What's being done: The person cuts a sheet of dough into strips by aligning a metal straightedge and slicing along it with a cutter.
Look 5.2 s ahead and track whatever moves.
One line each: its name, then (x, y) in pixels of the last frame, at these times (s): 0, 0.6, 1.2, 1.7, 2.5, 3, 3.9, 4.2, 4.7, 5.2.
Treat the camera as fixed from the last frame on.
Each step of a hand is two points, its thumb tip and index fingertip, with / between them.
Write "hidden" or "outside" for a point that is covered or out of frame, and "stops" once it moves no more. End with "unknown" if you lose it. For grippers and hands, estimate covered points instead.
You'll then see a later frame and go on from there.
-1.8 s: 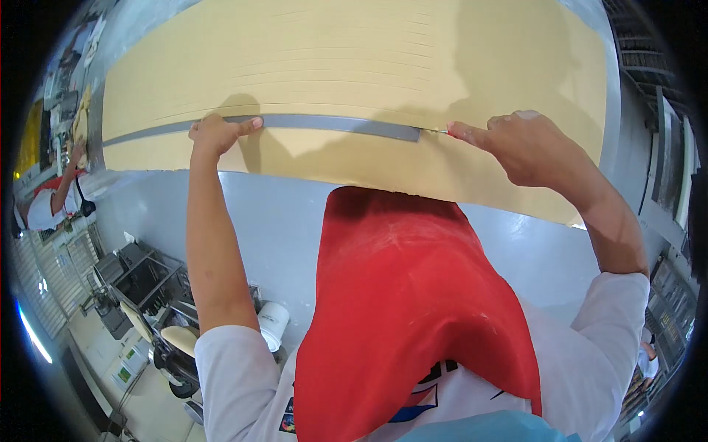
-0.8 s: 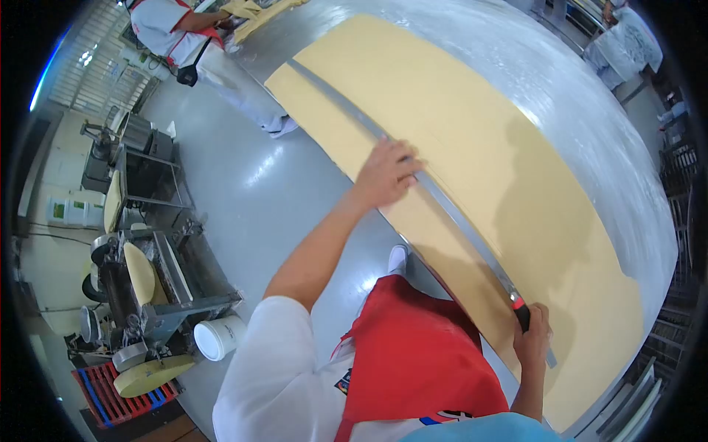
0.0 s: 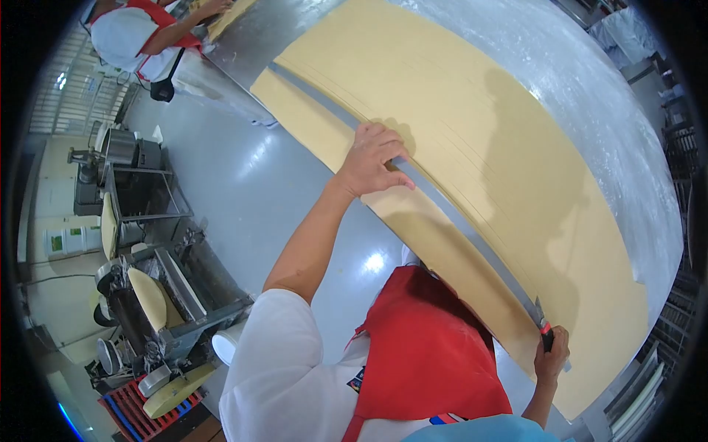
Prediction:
long metal straightedge: (420, 183) (423, 184) (497, 279) (501, 289) (496, 278) (426, 193) (369, 137) (378, 145) (416, 184) (433, 203)
red and black cutter knife: (545, 328) (545, 328) (532, 330) (540, 340) (538, 342) (485, 174) (280, 63) (286, 66) (374, 136) (486, 245)
left hand: (410, 192)/(402, 161) (409, 192)/(406, 154) (379, 150)/(352, 114) (386, 158)/(356, 119) (408, 187)/(384, 151) (424, 195)/(372, 143) (421, 191)/(373, 142) (425, 191)/(373, 139) (429, 204)/(377, 139) (422, 200)/(371, 145)
right hand: (545, 340)/(552, 330) (546, 341)/(552, 332) (536, 349)/(547, 339) (547, 353)/(551, 351) (540, 356)/(550, 344) (494, 206)/(491, 176) (289, 62)/(285, 61) (296, 65)/(299, 69) (387, 148)/(385, 144) (505, 278)/(488, 249)

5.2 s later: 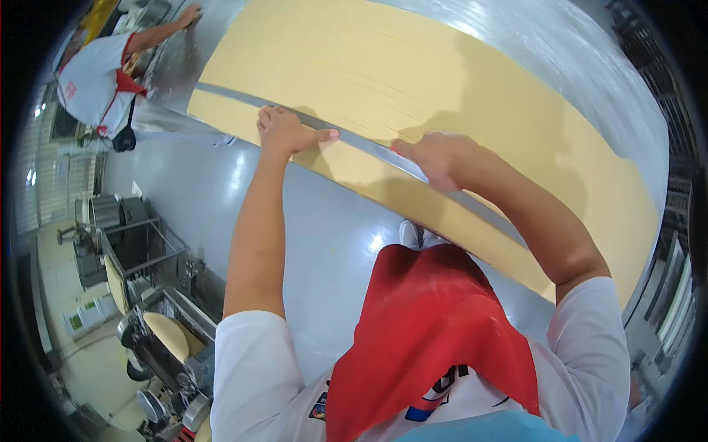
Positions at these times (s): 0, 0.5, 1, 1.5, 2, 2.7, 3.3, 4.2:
long metal straightedge: (350, 138) (397, 160) (475, 207) (480, 213) (477, 210) (354, 136) (325, 131) (334, 133)
red and black cutter knife: (396, 148) (462, 184) (538, 234) (592, 285) (599, 288) (516, 227) (521, 231) (527, 239)
left hand: (335, 138)/(279, 111) (392, 166)/(344, 150) (474, 217)/(429, 189) (479, 218)/(440, 192) (479, 219)/(434, 190) (353, 148)/(350, 130) (313, 137)/(303, 120) (303, 125)/(284, 111)
right hand: (431, 173)/(404, 152) (494, 209)/(473, 191) (555, 251)/(536, 234) (609, 298)/(594, 282) (613, 304)/(602, 284) (522, 246)/(528, 233) (521, 244)/(527, 235) (534, 254)/(536, 241)

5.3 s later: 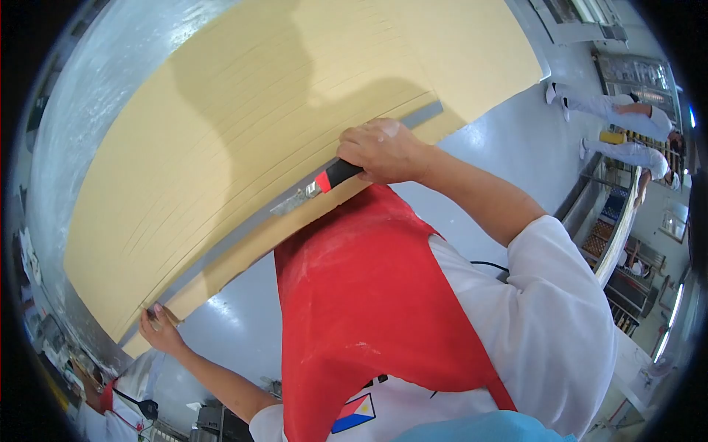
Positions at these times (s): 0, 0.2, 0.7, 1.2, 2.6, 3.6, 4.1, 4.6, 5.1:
long metal straightedge: (257, 220) (258, 218) (261, 214) (227, 242) (149, 308) (177, 285) (198, 266) (227, 241) (290, 189)
red and black cutter knife: (323, 182) (323, 182) (323, 182) (344, 169) (119, 348) (161, 298) (193, 270) (289, 199) (408, 118)
left hand: (156, 305)/(143, 309) (156, 305)/(142, 311) (159, 303)/(146, 313) (183, 286)/(163, 292) (178, 296)/(157, 308) (186, 284)/(153, 311) (211, 269)/(175, 294) (229, 255)/(196, 276) (289, 203)/(240, 236)
right hand: (357, 169)/(353, 156) (357, 167)/(352, 156) (359, 169)/(352, 154) (365, 168)/(348, 150) (116, 345)/(118, 344) (171, 287)/(164, 290) (213, 251)/(196, 265) (336, 178)/(298, 188) (445, 106)/(413, 114)

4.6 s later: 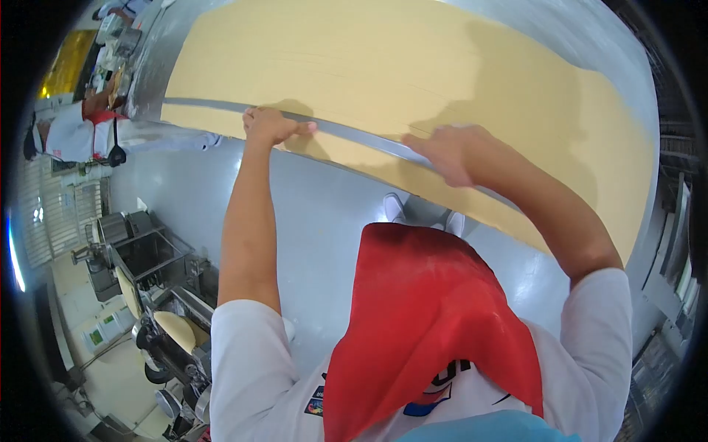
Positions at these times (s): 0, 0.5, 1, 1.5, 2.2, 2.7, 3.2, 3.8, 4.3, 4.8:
long metal straightedge: (326, 127) (404, 149) (404, 152) (384, 142) (259, 106) (256, 110) (256, 111) (257, 110) (260, 109) (338, 108)
red and black cutter knife: (408, 144) (524, 191) (568, 220) (576, 210) (448, 164) (451, 167) (450, 167) (449, 165) (457, 168) (417, 134)
left hand: (318, 134)/(278, 120) (396, 153)/(341, 133) (400, 154)/(353, 135) (400, 156)/(344, 126) (247, 113)/(243, 99) (238, 114)/(233, 104) (241, 116)/(233, 105) (240, 115)/(235, 105) (242, 115)/(229, 96) (222, 92)/(205, 82)
right hand: (449, 167)/(419, 146) (552, 212)/(529, 194) (598, 237)/(572, 217) (588, 236)/(578, 201) (460, 181)/(456, 162) (462, 181)/(457, 163) (462, 182)/(456, 162) (462, 180)/(454, 161) (469, 184)/(464, 163) (442, 146)/(447, 138)

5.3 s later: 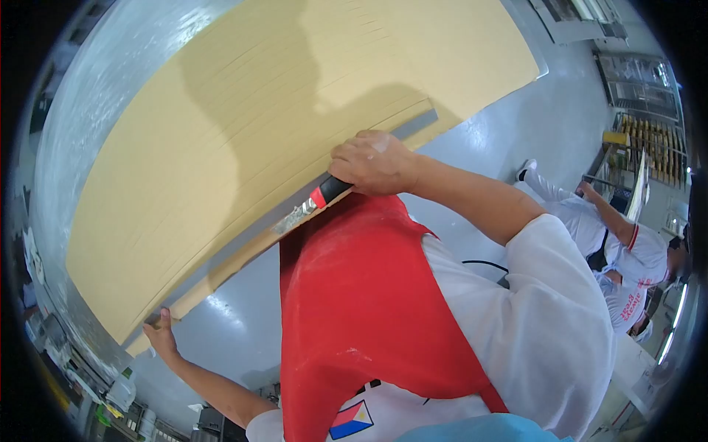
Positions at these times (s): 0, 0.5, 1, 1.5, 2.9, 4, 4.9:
long metal straightedge: (261, 224) (262, 224) (196, 253) (155, 277) (210, 310) (253, 285) (338, 225)
red and black cutter knife: (317, 199) (321, 194) (309, 159) (117, 289) (163, 344) (263, 298) (458, 166)
left hand: (164, 308)/(144, 313) (168, 305)/(154, 314) (168, 293)/(153, 296) (172, 284)/(160, 300) (222, 306)/(194, 324) (277, 282)/(238, 302) (339, 239)/(307, 253)
right hand: (346, 179)/(348, 173) (350, 176)/(345, 171) (327, 160)/(310, 145) (128, 282)/(118, 283) (164, 339)/(164, 336) (285, 281)/(271, 287) (489, 152)/(459, 162)

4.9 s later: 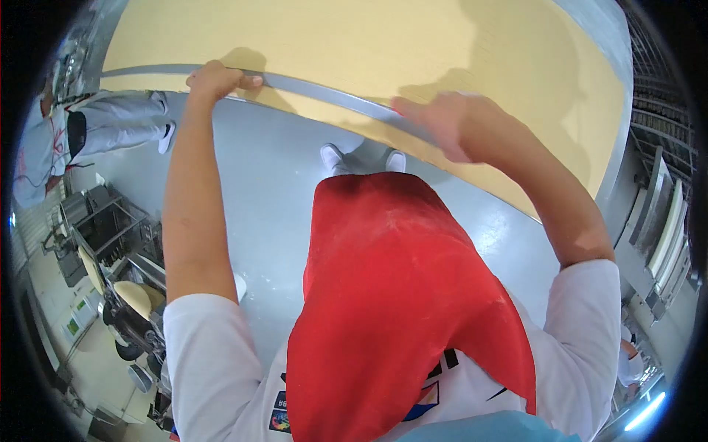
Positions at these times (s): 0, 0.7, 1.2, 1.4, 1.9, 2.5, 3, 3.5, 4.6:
long metal straightedge: (274, 82) (277, 81) (228, 69) (209, 51) (168, 60) (166, 65) (166, 65) (167, 65) (242, 83)
red and black cutter knife: (397, 109) (496, 156) (350, 100) (341, 66) (329, 78) (326, 78) (327, 78) (332, 79) (290, 94)
left hand: (259, 84)/(236, 77) (260, 80)/(240, 73) (245, 81)/(211, 63) (207, 75)/(201, 55) (149, 69)/(148, 60) (146, 72)/(142, 63) (148, 72)/(144, 64) (149, 73)/(144, 62) (145, 73)/(135, 68)
right hand: (445, 134)/(404, 111) (532, 178)/(502, 143) (372, 122)/(366, 100) (348, 94)/(347, 73) (331, 91)/(331, 73) (328, 89)/(328, 75) (330, 88)/(329, 75) (332, 92)/(335, 79) (324, 106)/(325, 101)

